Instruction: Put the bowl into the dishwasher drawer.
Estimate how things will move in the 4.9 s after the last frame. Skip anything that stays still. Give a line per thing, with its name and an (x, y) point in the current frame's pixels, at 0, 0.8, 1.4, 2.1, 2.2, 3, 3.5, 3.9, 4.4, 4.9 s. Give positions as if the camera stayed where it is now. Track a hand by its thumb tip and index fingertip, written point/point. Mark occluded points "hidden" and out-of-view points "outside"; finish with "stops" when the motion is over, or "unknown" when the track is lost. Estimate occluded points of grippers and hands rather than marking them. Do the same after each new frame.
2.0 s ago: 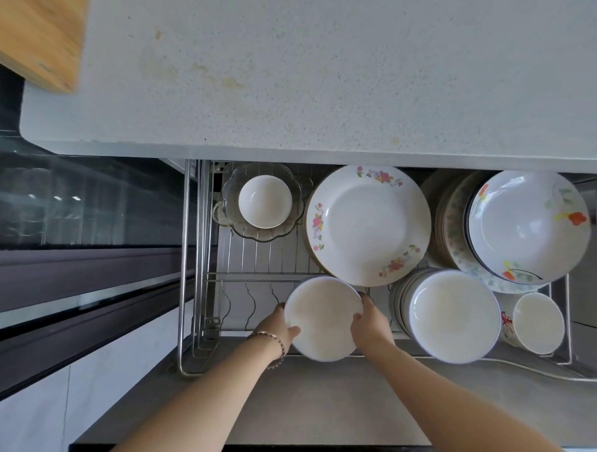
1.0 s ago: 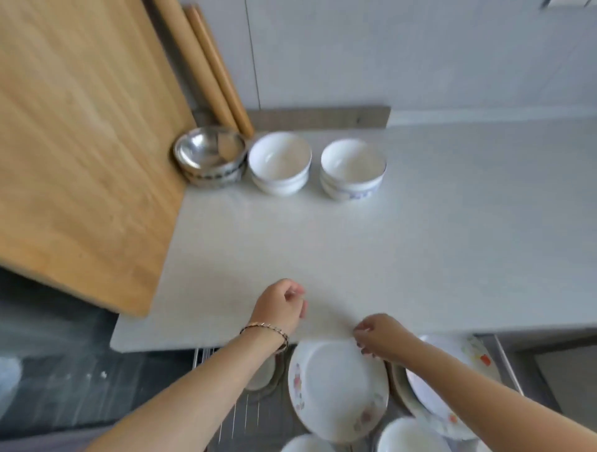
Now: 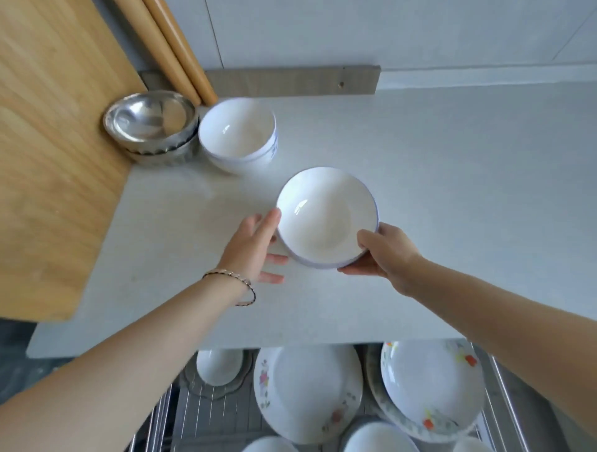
stack of white blue-rimmed bowls: (327, 217) outside outside outside outside hidden hidden outside stops
stack of steel bowls: (152, 127) (152, 127) (152, 127) (152, 127) (152, 127) (152, 127) (133, 140) (107, 254) outside outside
left hand: (279, 210)/(276, 218) outside outside outside/(237, 448) outside/(226, 445) (117, 253)/(124, 247) (116, 256)/(132, 247) (43, 254)/(104, 255) outside outside
right hand: (359, 243)/(349, 234) outside outside outside outside (137, 139)/(152, 158) (160, 167)/(155, 169) (203, 264)/(183, 273) outside/(195, 420) (203, 419)/(217, 423)

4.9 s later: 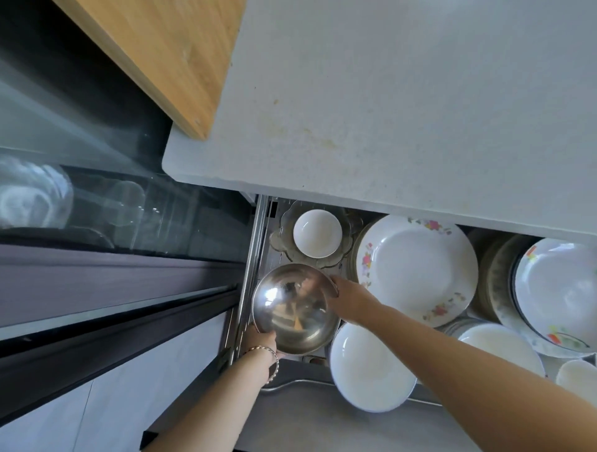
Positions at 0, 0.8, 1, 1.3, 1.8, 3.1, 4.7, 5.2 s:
stack of steel bowls: (296, 308) (293, 312) (295, 316) (332, 352) (332, 352) (332, 352) hidden hidden
stack of white blue-rimmed bowls: outside outside outside outside outside (387, 278) (293, 314) (292, 315)
left hand: (276, 333)/(271, 322) (266, 327)/(266, 337) (266, 334)/(265, 346) (303, 296)/(304, 303) (366, 41)/(379, 52) (339, 273)/(360, 273) (263, 336)/(262, 325) (259, 341)/(258, 318)
right hand: (317, 281)/(322, 288) (334, 298)/(332, 299) (337, 299)/(334, 301) (358, 282)/(350, 279) outside/(501, 9) (465, 298)/(437, 246) (329, 301)/(329, 283) (327, 302)/(325, 293)

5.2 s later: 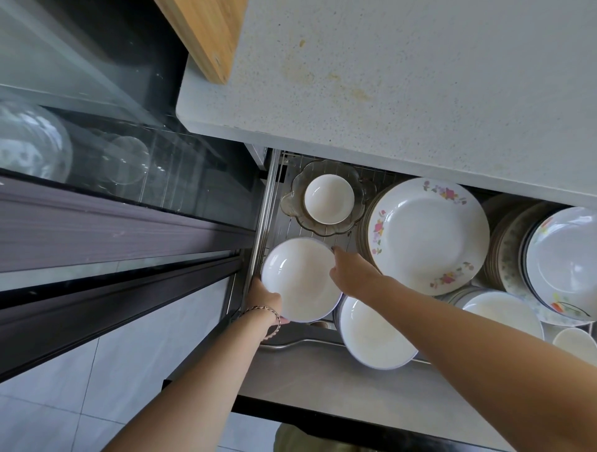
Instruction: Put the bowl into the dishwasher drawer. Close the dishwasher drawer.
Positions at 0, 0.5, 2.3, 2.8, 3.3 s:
stack of white blue-rimmed bowls: (301, 280) (301, 277) (304, 212) (304, 212) hidden
wire-rack dishwasher drawer: (424, 294) (424, 294) (415, 255) (417, 227) (416, 209)
left hand: (271, 302)/(269, 281) (275, 306)/(268, 305) unknown
right hand: (339, 267)/(336, 259) (360, 268)/(358, 259) outside outside outside

